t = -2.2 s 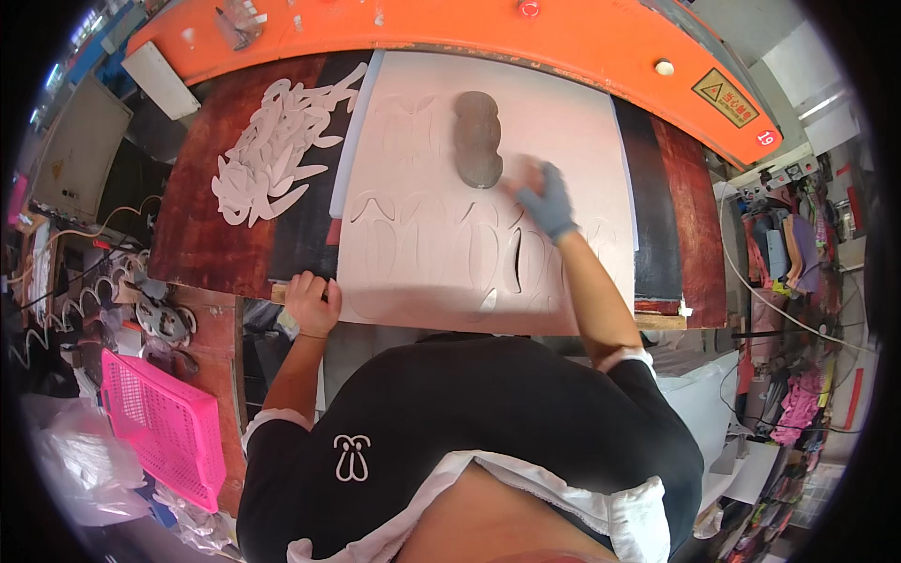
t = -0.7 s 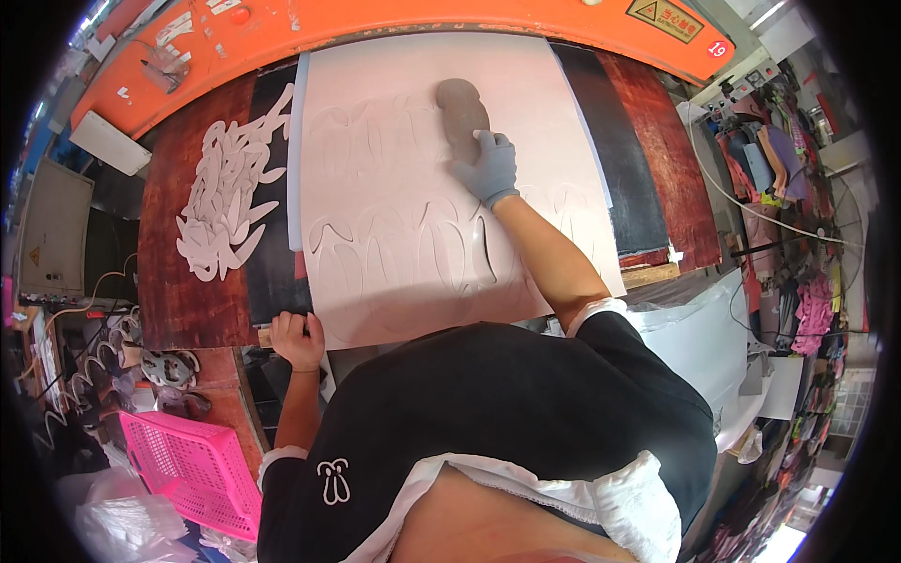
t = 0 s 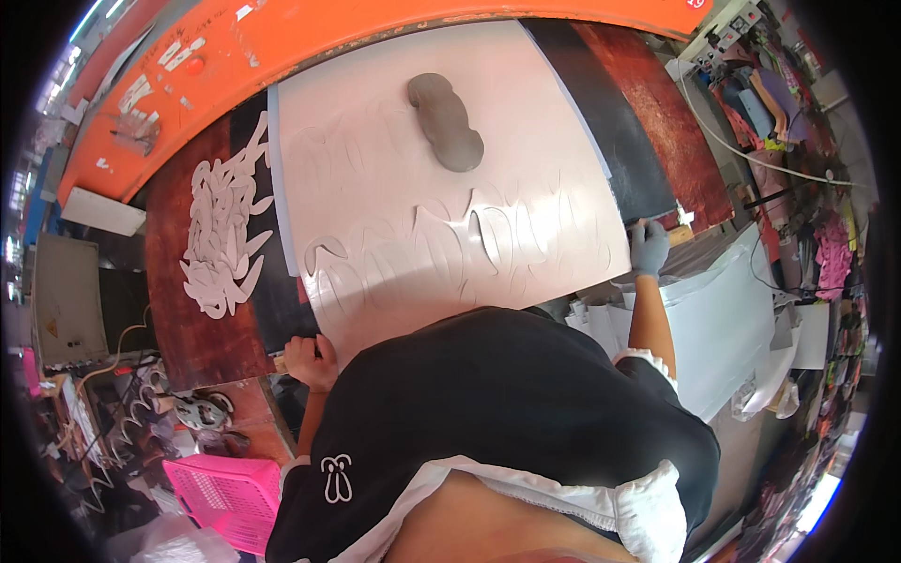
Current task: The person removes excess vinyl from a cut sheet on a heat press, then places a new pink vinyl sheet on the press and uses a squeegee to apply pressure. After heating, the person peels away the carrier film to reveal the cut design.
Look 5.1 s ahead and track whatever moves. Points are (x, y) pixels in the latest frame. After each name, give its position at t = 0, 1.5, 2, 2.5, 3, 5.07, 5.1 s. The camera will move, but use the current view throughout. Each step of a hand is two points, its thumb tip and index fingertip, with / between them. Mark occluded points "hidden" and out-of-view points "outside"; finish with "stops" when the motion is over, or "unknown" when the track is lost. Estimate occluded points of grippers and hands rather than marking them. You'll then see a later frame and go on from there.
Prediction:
dark sole-shaped cutting die: (445, 122) hidden hidden (418, 71) (467, 88) hidden hidden
red-brown wooden sliding press table with cutting mat: (429, 190) (394, 85) (407, 95) (414, 149) (426, 178) (436, 78) (435, 78)
left hand: (316, 337)/(316, 351) (266, 129)/(259, 140) (270, 165)/(265, 177) (289, 261)/(286, 274) (312, 329)/(309, 343) (255, 132)/(248, 143) (255, 132)/(247, 143)
right hand: (640, 224)/(642, 227) (521, 51)/(529, 57) (548, 85)/(556, 94) (432, 107)/(450, 81) (469, 124)/(487, 101) (519, 57)/(523, 64) (519, 57)/(523, 64)

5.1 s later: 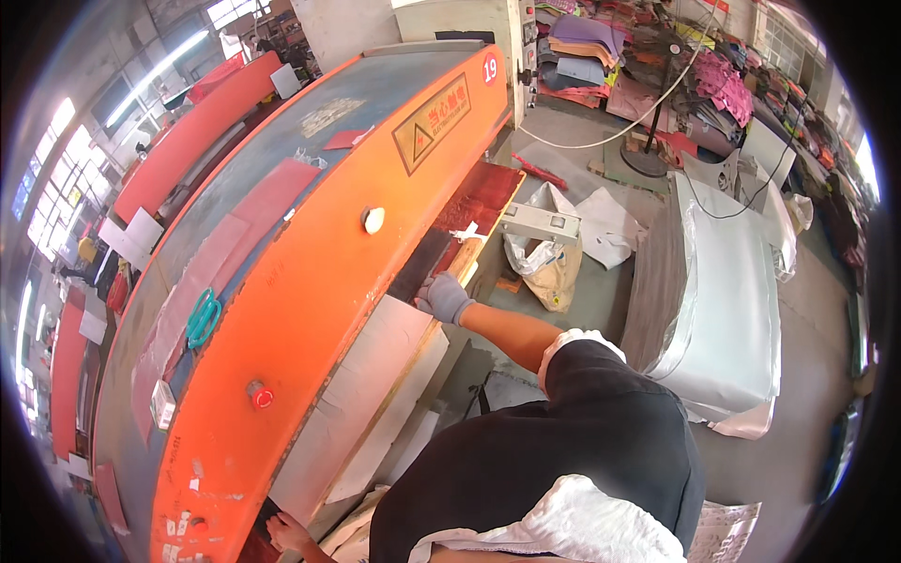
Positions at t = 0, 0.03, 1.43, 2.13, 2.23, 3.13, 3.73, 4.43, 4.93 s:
dark sole-shaped cutting die: hidden hidden (417, 386) (456, 357) (459, 356) (379, 330) stops
red-brown wooden sliding press table with cutting mat: (373, 380) (372, 380) (454, 474) (459, 482) (457, 482) (408, 455) (365, 402) (364, 393) (403, 448)
left hand: (277, 512)/(278, 520) (276, 512)/(277, 520) outside outside outside outside (278, 510)/(281, 518) (277, 508)/(278, 516) outside
right hand: (418, 301)/(426, 301) (418, 301)/(426, 301) (455, 437)/(449, 396) (496, 406)/(487, 367) (499, 392)/(493, 349) (523, 317)/(529, 313) (385, 258)/(392, 260) (415, 303)/(423, 302) (515, 333)/(513, 323)

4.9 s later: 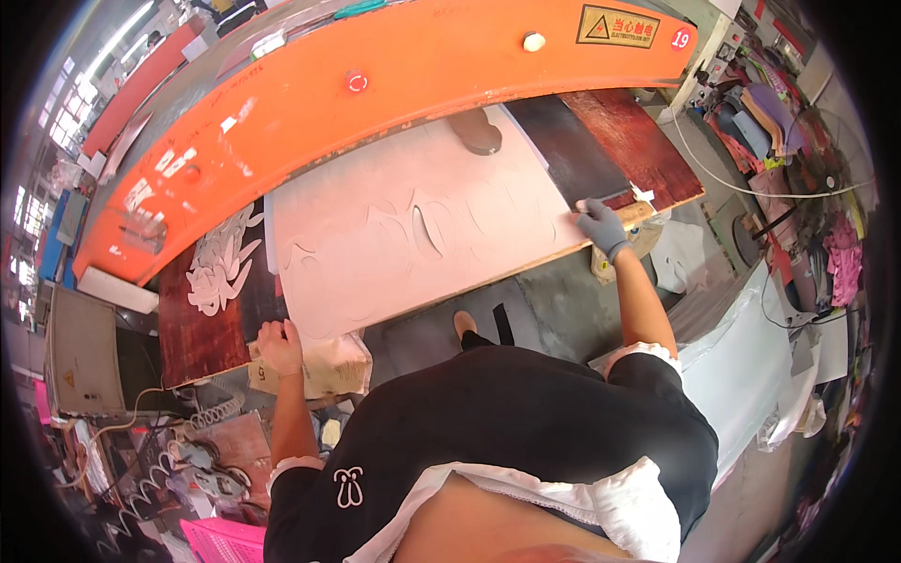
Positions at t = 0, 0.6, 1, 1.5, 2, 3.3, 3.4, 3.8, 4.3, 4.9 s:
dark sole-shaped cutting die: (473, 128) (521, 207) (614, 204) (645, 252) stops
large pink vinyl sheet: (420, 218) (420, 218) (420, 218) (446, 294) (411, 295) (399, 309) (394, 307) (389, 295) (431, 246) (426, 256)
red-brown wooden sliding press table with cutting mat: (420, 225) (431, 296) (454, 303) (412, 266) stops
left hand: (287, 322)/(283, 334) (336, 452)/(335, 462) (336, 458)/(335, 465) (325, 443)/(328, 453) (281, 425)/(287, 431) (288, 395)/(281, 389) (292, 398)/(281, 387) (303, 398)/(285, 389) (348, 412)/(331, 401) (363, 378)/(339, 359)
right hand: (573, 213)/(576, 208) (517, 253)/(538, 219) (611, 233)/(619, 216) (608, 330)/(619, 310) (572, 317)/(575, 309) (307, 437)/(308, 425) (309, 414)/(316, 421) (334, 405)/(345, 415) (465, 280)/(451, 266) (474, 282)/(459, 278)

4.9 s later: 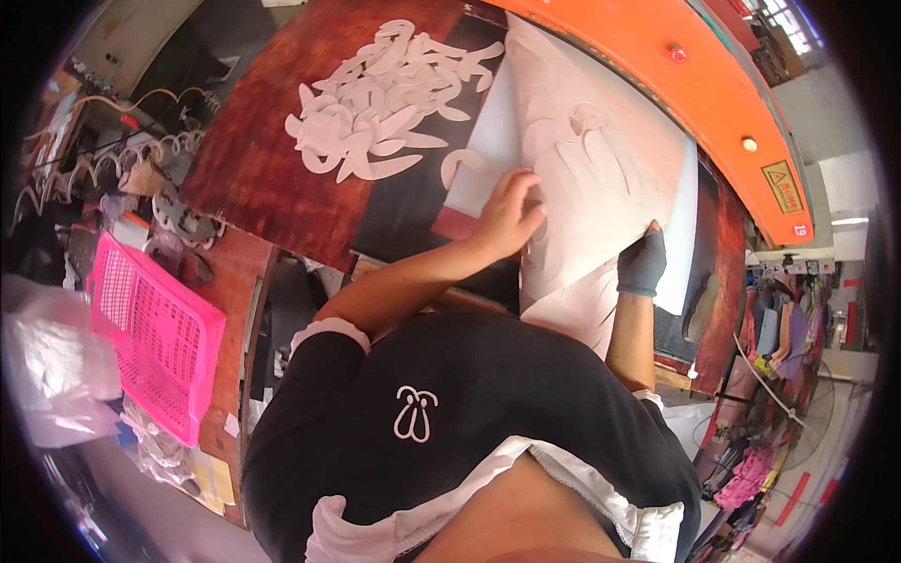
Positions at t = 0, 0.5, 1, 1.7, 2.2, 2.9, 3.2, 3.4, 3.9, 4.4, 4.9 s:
large pink vinyl sheet: (588, 176) (571, 177) (571, 178) (573, 174) (572, 170) (567, 171) (582, 174) (579, 172) (578, 177) (574, 176) (571, 180)
left hand: (541, 209)/(536, 178) (553, 207)/(529, 139) (461, 142)/(461, 150) (506, 144)/(489, 136) (523, 179)/(524, 132) (489, 137)/(472, 119) (438, 113)/(427, 110) (504, 142)/(478, 108) (506, 187)/(501, 186) (517, 190)/(495, 177) (469, 144)/(451, 121)
right hand: (654, 223)/(642, 212) (566, 186)/(552, 196) (586, 191)/(566, 195) (581, 203)/(563, 204) (570, 205)/(552, 208) (608, 201)/(595, 200) (656, 211)/(643, 208) (646, 204)/(634, 200) (651, 208)/(639, 206) (640, 207)/(627, 203) (628, 198)/(615, 198)

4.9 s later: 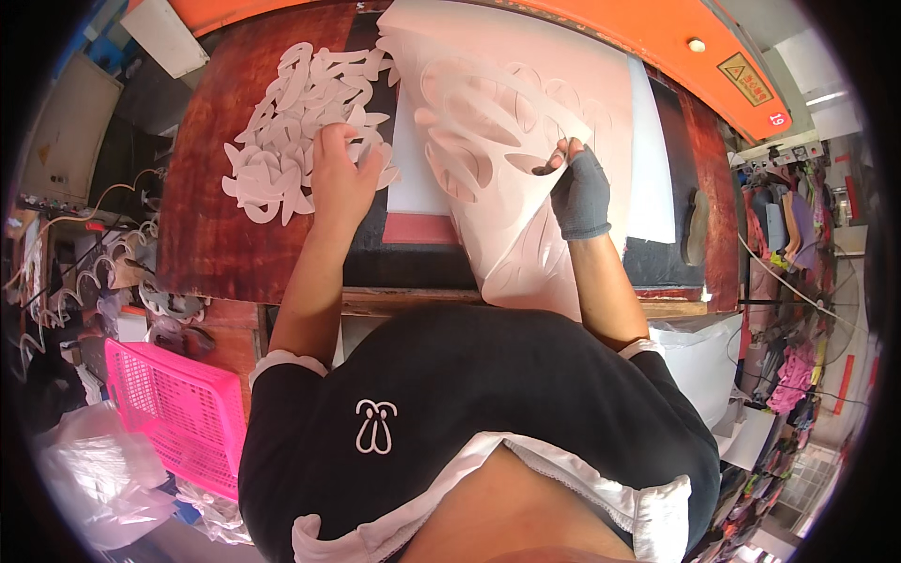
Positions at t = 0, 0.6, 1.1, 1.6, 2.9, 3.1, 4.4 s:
large pink vinyl sheet: (514, 141) (516, 142) (527, 133) (530, 118) (523, 121) (521, 121) (531, 134)
left hand: (384, 148)/(358, 134) (485, 226)/(462, 167) (331, 160)/(338, 158) (483, 139)/(470, 137) (479, 160)/(474, 156) (475, 164)/(469, 164) (519, 211)/(505, 179)
right hand: (572, 143)/(559, 147) (485, 190)/(482, 228) (591, 116)/(569, 127) (612, 107)/(595, 107) (600, 125)/(584, 120) (594, 124)/(579, 119) (536, 180)/(514, 187)

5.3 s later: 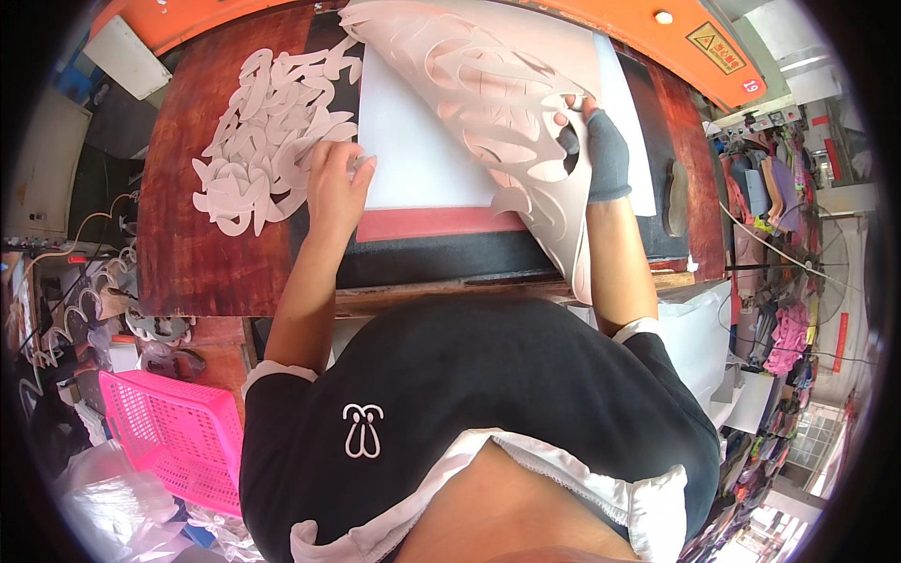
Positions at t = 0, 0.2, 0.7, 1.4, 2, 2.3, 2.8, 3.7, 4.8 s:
large pink vinyl sheet: (507, 113) (502, 97) (505, 95) (511, 104) (525, 110) (498, 109) (493, 103) (501, 103) (503, 115)
small curved pink cutout: hidden hidden (526, 188) (465, 186) (291, 167) hidden hidden hidden hidden
small curved pink cutout: hidden hidden hidden hidden hidden hidden hidden (431, 160) (480, 200)
left hand: (372, 158)/(359, 146) (494, 216)/(474, 166) (541, 226)/(532, 182) (479, 155)/(475, 159) (310, 158)/(311, 157) (412, 173)/(392, 128) (538, 154)/(524, 168) (440, 159)/(436, 162) (480, 153)/(499, 160)
right hand: (587, 100)/(566, 103) (583, 76)/(559, 74) (588, 79)/(567, 78) (590, 82)/(571, 77) (611, 76)/(590, 67) (578, 73)/(555, 68) (575, 148)/(552, 144) (597, 128)/(577, 135) (588, 134)/(568, 139)

